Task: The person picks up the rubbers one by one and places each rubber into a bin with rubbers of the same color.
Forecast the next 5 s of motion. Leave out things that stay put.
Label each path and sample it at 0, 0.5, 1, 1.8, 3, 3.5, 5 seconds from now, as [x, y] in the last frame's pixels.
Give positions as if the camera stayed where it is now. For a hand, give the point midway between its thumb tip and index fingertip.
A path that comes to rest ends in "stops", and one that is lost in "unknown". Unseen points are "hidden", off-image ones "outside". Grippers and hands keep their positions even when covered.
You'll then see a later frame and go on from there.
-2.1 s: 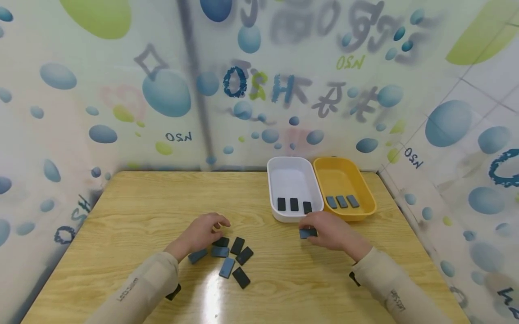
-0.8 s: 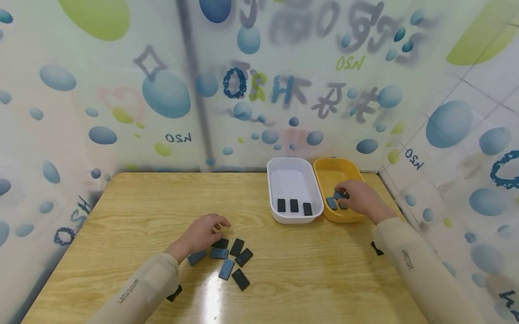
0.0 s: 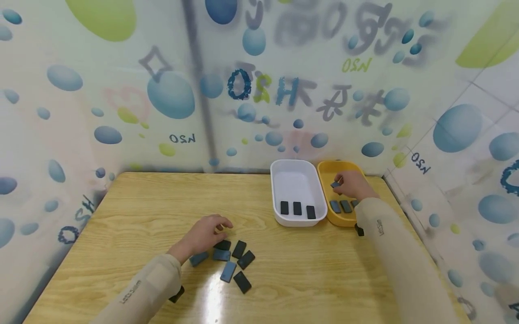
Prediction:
blue rubber: [337, 184] [331, 186] [329, 189] hidden hidden [330, 195] [330, 195]
left hand: [225, 232] [224, 232] [223, 232] [221, 231] [222, 232] [233, 235] [245, 248]
right hand: [331, 187] [327, 189] [326, 192] [326, 192] [316, 196] [294, 220] [280, 252]

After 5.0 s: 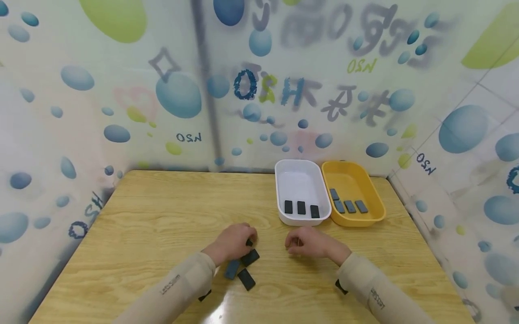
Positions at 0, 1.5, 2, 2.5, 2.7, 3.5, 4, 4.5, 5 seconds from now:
black rubber: [249, 243] [253, 239] [257, 226] [264, 213] [266, 209] [278, 194] [286, 189] [293, 185] hidden
left hand: [250, 246] [249, 242] [257, 229] [264, 215] [266, 211] [279, 195] [286, 191] [290, 189] [290, 190]
right hand: [284, 250] [287, 254] [290, 254] [294, 255] [295, 255] [299, 257] [301, 259] stops

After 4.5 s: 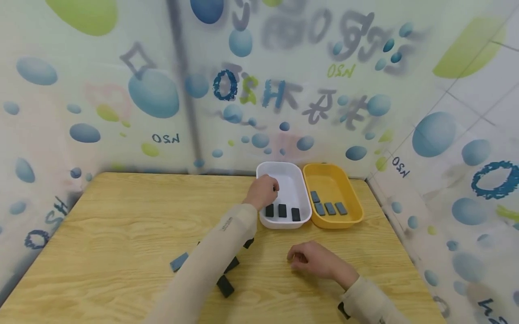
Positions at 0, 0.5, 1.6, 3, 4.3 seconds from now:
left hand: [272, 192] [272, 193] [270, 187] [212, 223] [199, 232]
right hand: [285, 264] [282, 264] [283, 267] [266, 254] [205, 285]

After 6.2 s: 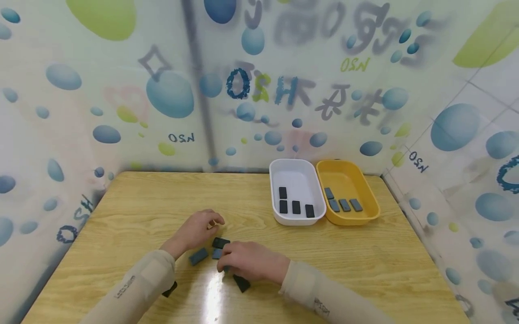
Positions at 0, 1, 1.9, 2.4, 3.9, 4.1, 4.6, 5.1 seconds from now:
blue rubber: [227, 269] [277, 241] [314, 221] [329, 205] [340, 187] [338, 188] [337, 189] [339, 192]
left hand: [218, 227] [229, 227] [237, 227] stops
right hand: [220, 272] [266, 244] [303, 223] [318, 207] [333, 188] [332, 189] [331, 190] [332, 183]

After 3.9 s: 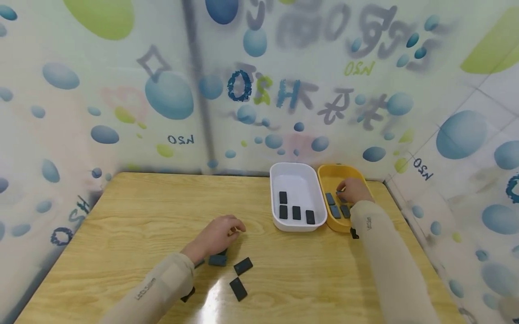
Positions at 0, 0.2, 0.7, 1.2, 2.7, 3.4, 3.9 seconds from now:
left hand: [238, 233] [237, 234] [236, 233] [234, 233] [250, 266] stops
right hand: [334, 193] [334, 195] [332, 195] [333, 188] [316, 232] [308, 254] [305, 256]

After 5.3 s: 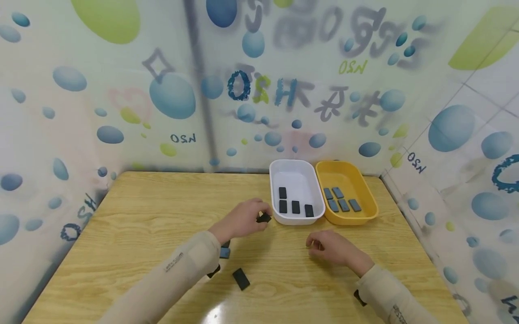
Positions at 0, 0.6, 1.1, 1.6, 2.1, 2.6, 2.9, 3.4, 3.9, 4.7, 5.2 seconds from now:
black rubber: [264, 218] [276, 207] [287, 194] [291, 187] [298, 185] hidden hidden hidden [295, 193] stops
left hand: [264, 222] [276, 209] [288, 197] [293, 190] [297, 190] [296, 190] [295, 191] [296, 192] [293, 190] [255, 202] [230, 217]
right hand: [304, 251] [306, 253] [310, 252] [314, 252] [316, 253] [316, 255] [317, 255] [316, 255] [312, 255] [298, 256] [286, 255]

